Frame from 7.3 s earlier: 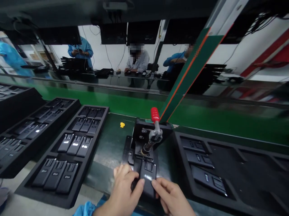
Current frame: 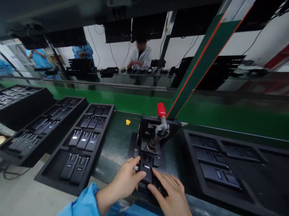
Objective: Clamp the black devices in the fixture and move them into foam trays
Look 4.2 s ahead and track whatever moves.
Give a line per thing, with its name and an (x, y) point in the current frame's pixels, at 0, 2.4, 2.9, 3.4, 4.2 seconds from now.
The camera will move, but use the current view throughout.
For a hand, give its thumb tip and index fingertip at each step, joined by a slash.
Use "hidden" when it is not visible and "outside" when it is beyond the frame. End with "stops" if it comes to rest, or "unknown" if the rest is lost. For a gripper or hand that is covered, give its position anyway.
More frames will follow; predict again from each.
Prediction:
black rectangular device: (146, 168) (146, 168) (145, 167) (145, 167) (168, 186)
red-handled clamp lever: (162, 110) hidden (178, 108) (162, 110) (162, 110)
left hand: (143, 173)/(142, 159) (153, 201)/(151, 180) (152, 199)/(149, 179) (141, 173)/(140, 168) (157, 186)/(157, 180)

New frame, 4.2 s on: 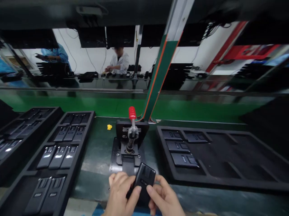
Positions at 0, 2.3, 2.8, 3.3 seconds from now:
black rectangular device: (144, 182) hidden hidden (194, 152)
black rectangular device: (38, 195) (39, 194) (39, 195) (111, 179)
left hand: (136, 186)/(137, 180) (43, 180)/(42, 176) (40, 185)/(22, 206) (108, 174)/(99, 185)

